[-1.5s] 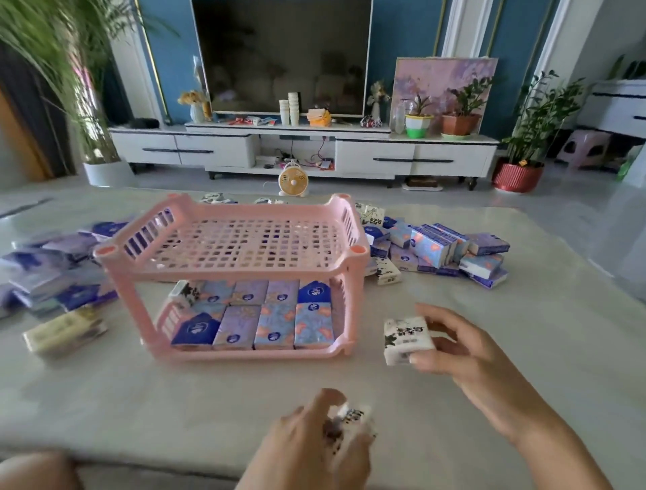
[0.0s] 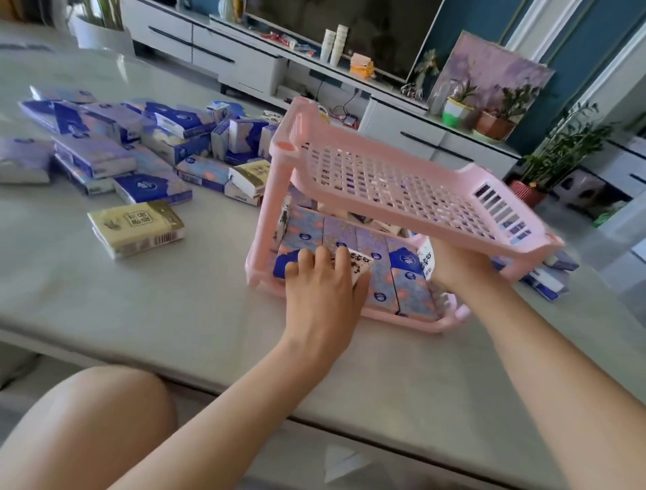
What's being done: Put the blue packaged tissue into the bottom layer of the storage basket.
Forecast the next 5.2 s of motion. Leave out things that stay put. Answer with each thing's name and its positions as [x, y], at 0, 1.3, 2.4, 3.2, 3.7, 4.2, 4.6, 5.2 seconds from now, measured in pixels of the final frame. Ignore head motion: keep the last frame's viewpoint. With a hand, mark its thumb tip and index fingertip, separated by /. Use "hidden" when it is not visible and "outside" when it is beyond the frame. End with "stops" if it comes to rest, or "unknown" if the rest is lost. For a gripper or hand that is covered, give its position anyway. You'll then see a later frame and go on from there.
white tissue pack with black print: [354, 265] [439, 269] [443, 282] [442, 284] [448, 272] [449, 283] stops
white tissue pack with ink flowers: [510, 263] [510, 263] [510, 263] [510, 263] [485, 259] [636, 384] [328, 224] [299, 229]
left hand: [360, 268]/[333, 272] [412, 332]/[403, 315] [407, 333]/[400, 311] [459, 306]/[452, 265] [462, 305]/[465, 267] [356, 301]/[363, 266] [232, 224]/[245, 211] [261, 222]/[288, 230]
right hand: [435, 254]/[427, 243] [455, 267]/[469, 255] [448, 310]/[456, 273] [495, 292]/[501, 268] [463, 269]/[473, 256] [554, 394]/[548, 344] [303, 228]/[315, 203] [299, 233]/[298, 209]

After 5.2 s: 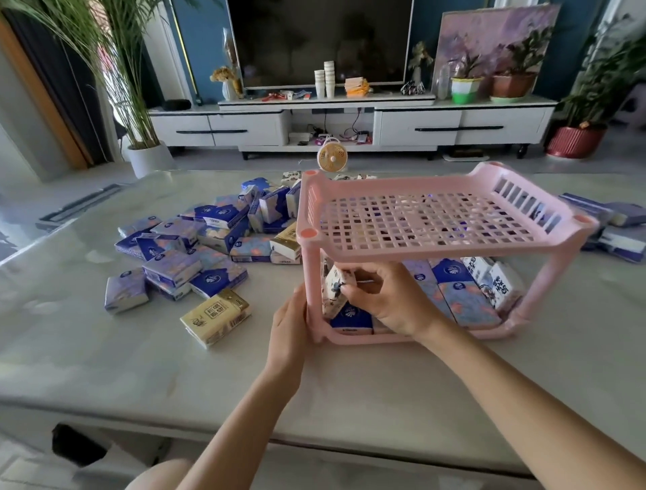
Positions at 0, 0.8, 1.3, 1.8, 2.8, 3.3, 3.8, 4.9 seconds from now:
white tissue pack with ink flowers: [338, 285] [331, 309] [327, 294] stops
light blue floral tissue pack: [574, 220] [574, 220] [574, 220] [574, 220] [559, 210] outside [508, 378] [359, 269]
purple floral tissue pack: [589, 213] [589, 213] [589, 213] [589, 213] [601, 208] outside [582, 385] [412, 273]
left hand: [306, 284]/[330, 284] [307, 274]/[342, 293] [289, 308]/[294, 290] [632, 366]/outside [591, 218]/[560, 200] outside [516, 424]/[552, 362] [383, 307]/[377, 270]
right hand: [339, 286]/[332, 265] [321, 304]/[307, 290] [429, 352]/[404, 325] [626, 304]/[614, 284] [619, 229]/[593, 215] [630, 244]/[612, 248] [572, 353]/[559, 377] [421, 260]/[423, 255]

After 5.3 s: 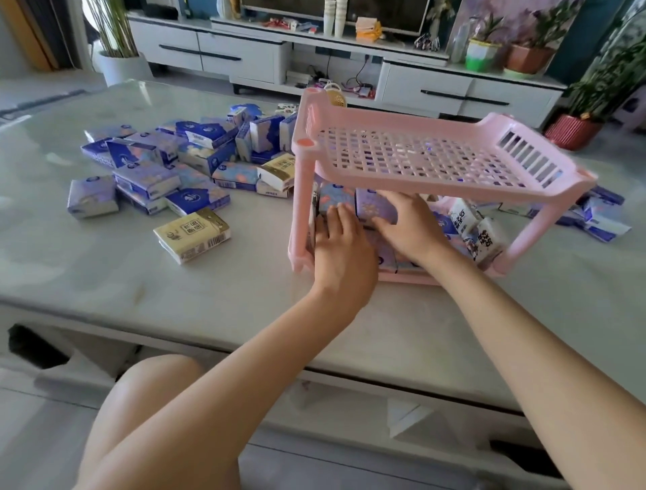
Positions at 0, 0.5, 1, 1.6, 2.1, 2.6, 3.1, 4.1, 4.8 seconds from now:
purple floral tissue pack: [550, 200] [550, 200] [550, 200] [550, 200] [559, 208] [583, 255] [439, 284] [408, 219] [407, 217]
light blue floral tissue pack: [606, 214] [606, 214] [606, 214] [606, 214] [603, 215] [624, 224] [542, 306] [461, 225] [440, 217]
left hand: [367, 236]/[346, 197] [371, 238]/[348, 198] [365, 243]/[346, 214] [570, 320]/[602, 314] [582, 220]/[560, 192] [611, 265]/[578, 247] [473, 297]/[442, 258] [408, 229]/[396, 219] [384, 232]/[387, 217]
right hand: [374, 217]/[376, 191] [377, 217]/[372, 191] [382, 214]/[375, 187] [623, 248]/[608, 239] [577, 221]/[606, 208] [622, 238]/[643, 224] [575, 346]/[573, 298] [459, 244]/[460, 237] [447, 234]/[438, 208]

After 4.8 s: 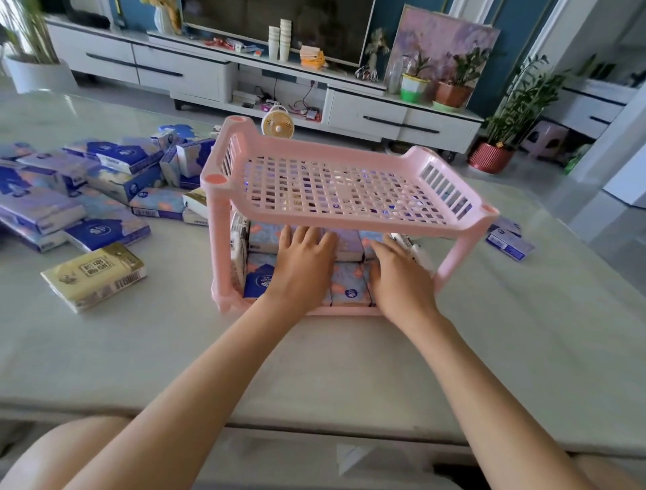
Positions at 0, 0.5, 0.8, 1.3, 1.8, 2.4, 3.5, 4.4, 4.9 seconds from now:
purple floral tissue pack: [504, 223] [504, 223] [504, 223] [504, 223] [512, 227] [569, 252] [270, 270] [268, 263] [261, 266]
purple floral tissue pack: [510, 243] [510, 243] [510, 243] [510, 243] [522, 249] [576, 275] [323, 278] [312, 272] [309, 267]
left hand: [321, 260]/[324, 246] [336, 256]/[330, 239] [381, 298]/[403, 285] [511, 279]/[515, 267] [510, 217]/[517, 202] [585, 264]/[569, 235] [286, 311]/[284, 290] [282, 309]/[281, 275] [499, 342]/[511, 319]
right hand: [381, 261]/[372, 235] [377, 266]/[370, 224] [454, 311]/[434, 314] [538, 277]/[556, 262] [518, 252]/[534, 242] [569, 270]/[578, 267] [313, 303]/[329, 275] [329, 299]/[320, 274] [508, 273]/[504, 267]

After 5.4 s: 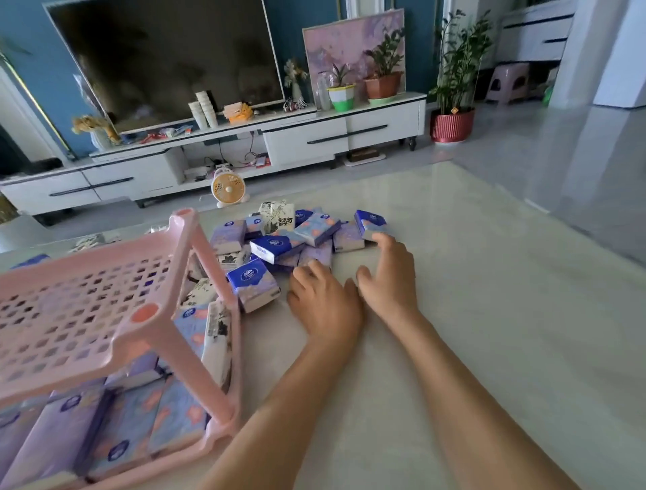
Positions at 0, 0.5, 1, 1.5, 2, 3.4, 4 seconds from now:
purple floral tissue pack: [316, 257] [321, 258] [301, 393] [50, 450] [122, 428] [120, 418] [121, 422]
purple floral tissue pack: [348, 236] [346, 237] [362, 332] outside [170, 417] [199, 378] [198, 378]
dark blue and light blue floral tissue pack: [277, 247] [283, 250] [298, 273] [298, 273] hidden hidden hidden
left hand: [349, 275]/[316, 266] [330, 273]/[301, 261] [324, 459]/[298, 394] outside/[32, 440] [124, 478]/[96, 441] [110, 485]/[98, 417] [111, 486]/[103, 415]
right hand: [365, 267]/[372, 235] [342, 247]/[346, 214] [351, 370]/[342, 311] outside [157, 470]/[124, 404] outside/[170, 433] outside/[167, 421]

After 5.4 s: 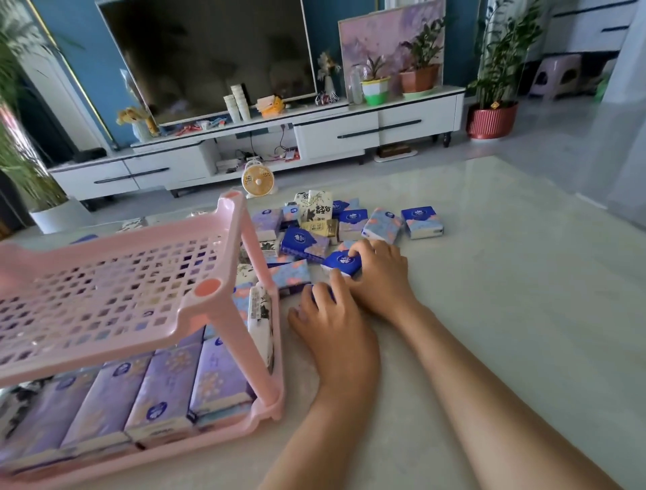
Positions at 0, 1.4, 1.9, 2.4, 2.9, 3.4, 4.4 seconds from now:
dark blue and lilac tissue pack: [321, 296] outside outside [2, 385] [6, 380] outside outside
dark blue and light blue floral tissue pack: [345, 261] outside [118, 386] [109, 353] [110, 346] [107, 343] outside
left hand: [343, 314]/[335, 289] outside [37, 463]/[47, 439] [68, 411]/[61, 363] [61, 399]/[49, 347] [63, 399]/[24, 350] outside
right hand: [334, 268]/[350, 247] outside/[58, 447] [142, 392]/[127, 359] [131, 364]/[121, 337] [130, 349]/[117, 325] [122, 350]/[110, 323] outside

